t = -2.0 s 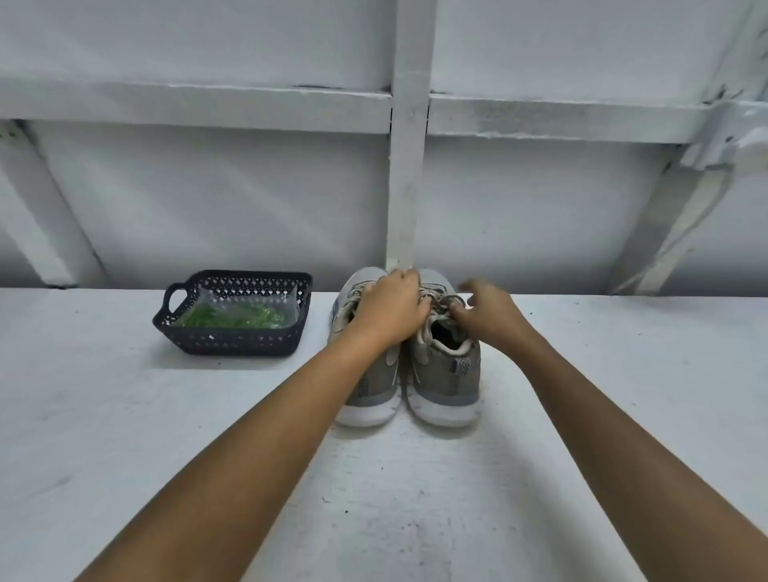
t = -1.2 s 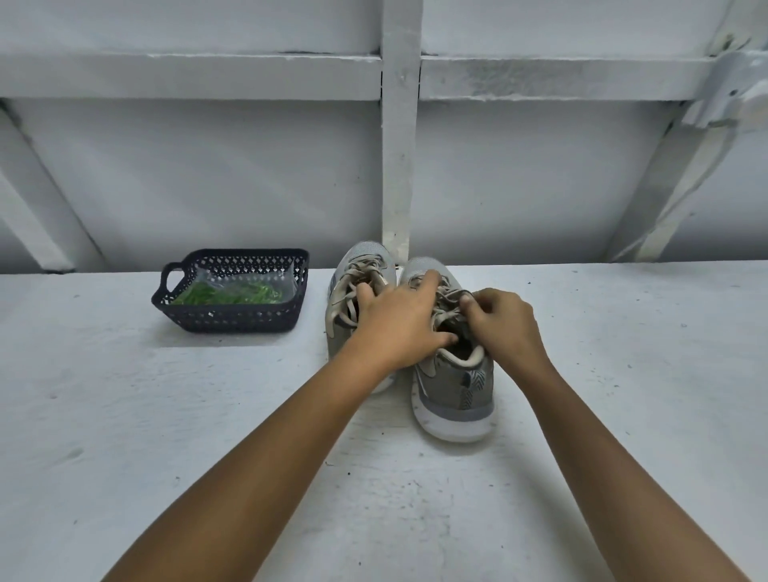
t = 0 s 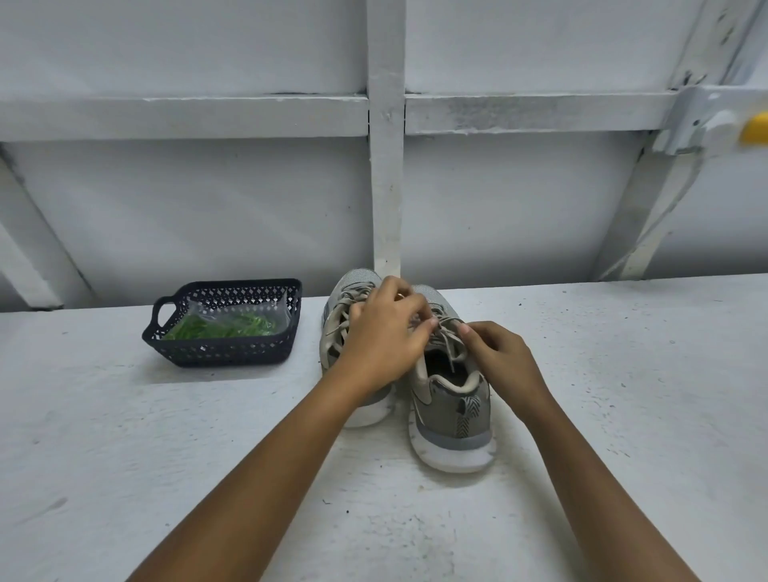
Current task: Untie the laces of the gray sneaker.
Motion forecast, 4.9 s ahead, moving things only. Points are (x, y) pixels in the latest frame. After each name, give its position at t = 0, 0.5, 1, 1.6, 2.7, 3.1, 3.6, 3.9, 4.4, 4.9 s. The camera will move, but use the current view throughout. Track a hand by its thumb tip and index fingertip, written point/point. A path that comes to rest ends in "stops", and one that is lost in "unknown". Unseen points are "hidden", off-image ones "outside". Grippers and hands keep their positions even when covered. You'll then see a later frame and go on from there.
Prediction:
gray sneaker with beige laces: (449, 379) (446, 380) (443, 380) (433, 412) (440, 422) (437, 418) stops
gray sneaker with beige laces: (354, 342) (354, 342) (354, 350) (334, 345) (329, 348) stops
left hand: (434, 314)/(429, 317) (394, 291)/(396, 310) (378, 356)/(362, 341) (328, 361)/(325, 332) (420, 371)/(429, 350) (383, 325)/(393, 330) (368, 412)/(375, 412) (415, 393)/(398, 368) (414, 393)/(399, 369) (408, 393)/(399, 368)
right hand: (459, 322)/(452, 330) (454, 338)/(446, 327) (454, 342)/(447, 320) (454, 363)/(438, 344) (497, 293)/(478, 313) (496, 344)/(476, 390) (471, 331)/(462, 355) (460, 344)/(460, 356) (461, 355)/(457, 366) (457, 352)/(457, 366)

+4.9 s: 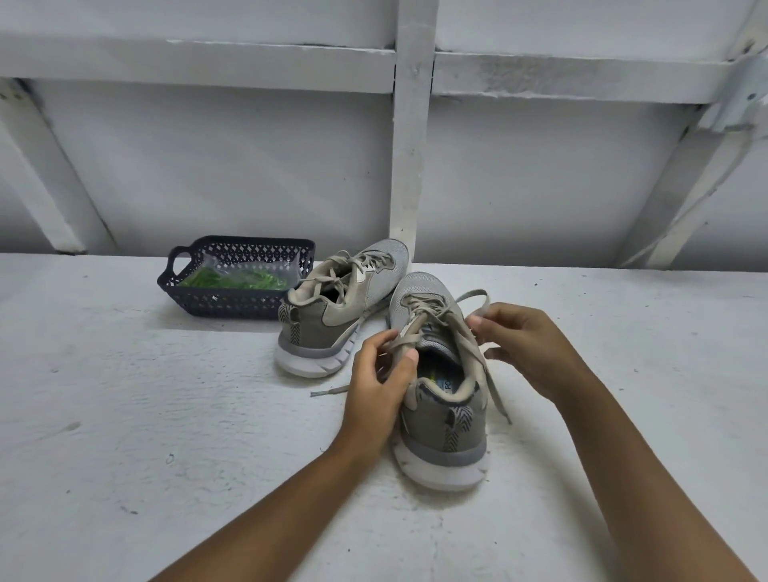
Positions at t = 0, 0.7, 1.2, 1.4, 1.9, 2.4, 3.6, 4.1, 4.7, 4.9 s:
left hand: (412, 353)/(405, 331) (411, 353)/(404, 331) (411, 351)/(406, 332) (411, 351)/(405, 332) (402, 329)/(406, 319) (407, 293)/(409, 300) (413, 313)/(414, 312) (379, 271)/(382, 261) (383, 271)/(380, 270) (406, 307)/(415, 295)
right hand: (466, 319)/(465, 333) (487, 305)/(476, 323) (484, 307)/(469, 327) (492, 309)/(487, 323) (461, 313)/(456, 329) (459, 319)/(456, 330) (459, 321)/(454, 330) (460, 321)/(454, 330) (472, 305)/(460, 309) (450, 309)/(445, 309)

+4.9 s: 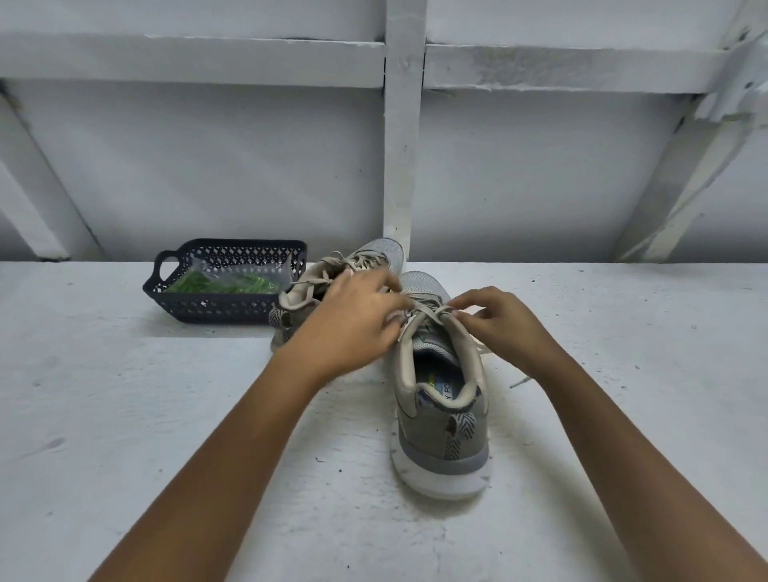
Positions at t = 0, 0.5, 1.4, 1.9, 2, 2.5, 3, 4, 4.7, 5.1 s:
left hand: (402, 308)/(412, 295) (422, 353)/(425, 357) (414, 338)/(407, 312) (402, 339)/(405, 314) (401, 339)/(406, 314) (401, 339)/(407, 315) (402, 339)/(406, 316) (401, 339)/(406, 315) (413, 310)/(426, 309) (412, 281)/(419, 292)
right hand: (447, 309)/(442, 309) (444, 344)/(466, 376) (450, 295)/(451, 307) (449, 311)/(453, 319) (458, 288)/(459, 302) (468, 269)/(469, 294) (489, 261)/(482, 275) (479, 266)/(478, 278) (458, 316)/(456, 333) (458, 319)/(456, 333)

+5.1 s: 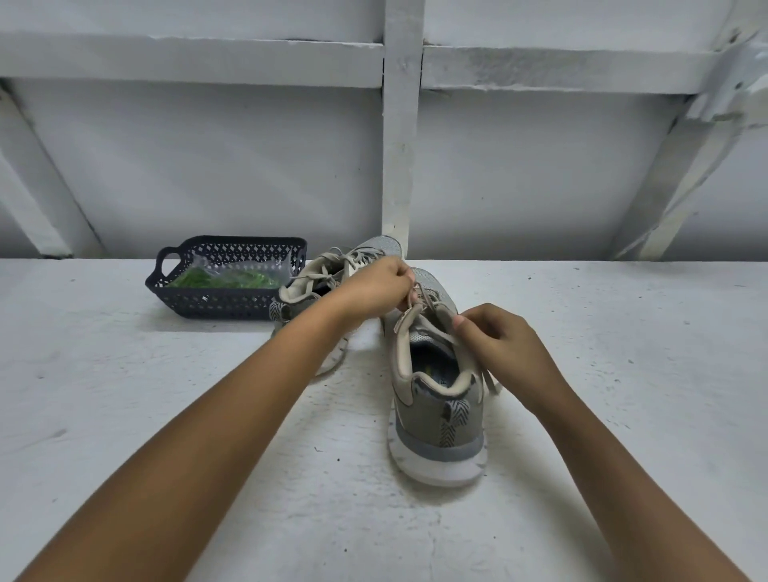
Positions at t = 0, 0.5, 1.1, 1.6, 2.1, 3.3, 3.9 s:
left hand: (409, 276)/(416, 287) (413, 302)/(420, 304) (407, 300)/(410, 296) (392, 287)/(402, 274) (353, 263)/(351, 247) (409, 289)/(402, 300) (425, 353)/(404, 284)
right hand: (454, 313)/(453, 326) (455, 313)/(452, 327) (456, 315)/(454, 327) (456, 313)/(453, 328) (458, 315)/(453, 328) (451, 292)/(452, 305) (458, 289)/(449, 304)

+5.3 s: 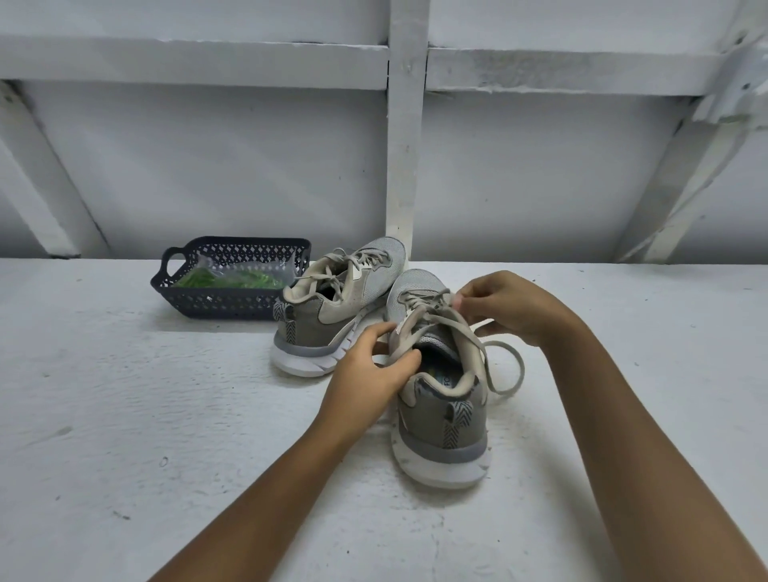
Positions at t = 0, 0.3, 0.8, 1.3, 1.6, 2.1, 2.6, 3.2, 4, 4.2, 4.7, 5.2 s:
left hand: (419, 351)/(405, 321) (418, 349)/(405, 321) (416, 350)/(406, 326) (412, 350)/(404, 324) (410, 350)/(402, 323) (414, 347)/(404, 323) (417, 348)/(403, 324) (420, 303)/(429, 298) (416, 276)/(423, 273) (412, 296)/(416, 301) (402, 268)/(404, 278) (406, 296)/(403, 300)
right hand: (450, 302)/(452, 312) (444, 293)/(446, 313) (446, 299)/(447, 314) (448, 296)/(448, 312) (490, 257)/(483, 271) (479, 264)/(473, 277) (510, 252)/(501, 263) (462, 321)/(457, 324) (468, 332)/(458, 327) stops

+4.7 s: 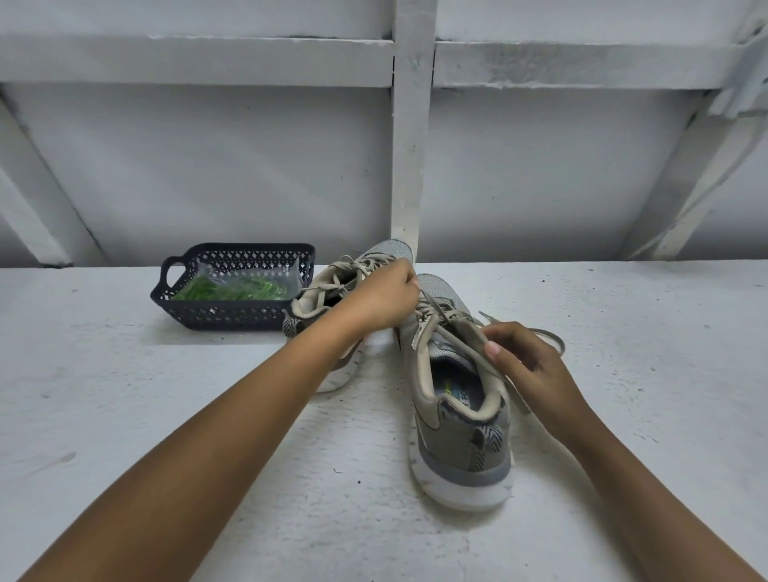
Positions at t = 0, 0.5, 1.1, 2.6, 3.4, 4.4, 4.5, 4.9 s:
left hand: (412, 277)/(415, 287) (418, 308)/(415, 310) (421, 309)/(418, 309) (389, 288)/(386, 289) (411, 293)/(409, 299) (438, 377)/(425, 318) stops
right hand: (485, 346)/(474, 340) (485, 346)/(475, 341) (479, 342)/(474, 340) (479, 342)/(473, 341) (462, 306)/(465, 314) (453, 315)/(451, 324) (459, 312)/(451, 327) (458, 281)/(460, 309)

